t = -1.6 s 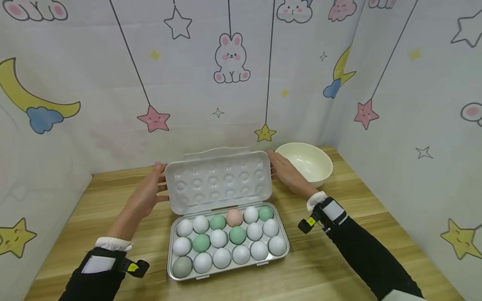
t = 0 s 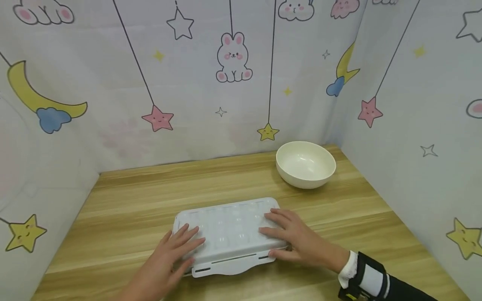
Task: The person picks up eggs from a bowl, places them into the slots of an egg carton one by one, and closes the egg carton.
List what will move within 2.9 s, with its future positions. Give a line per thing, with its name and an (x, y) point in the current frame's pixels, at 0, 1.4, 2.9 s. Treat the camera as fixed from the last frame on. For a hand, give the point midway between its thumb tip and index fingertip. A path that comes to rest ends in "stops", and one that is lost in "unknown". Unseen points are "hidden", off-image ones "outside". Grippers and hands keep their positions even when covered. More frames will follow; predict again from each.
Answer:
left hand: (198, 247) (208, 256) (207, 255)

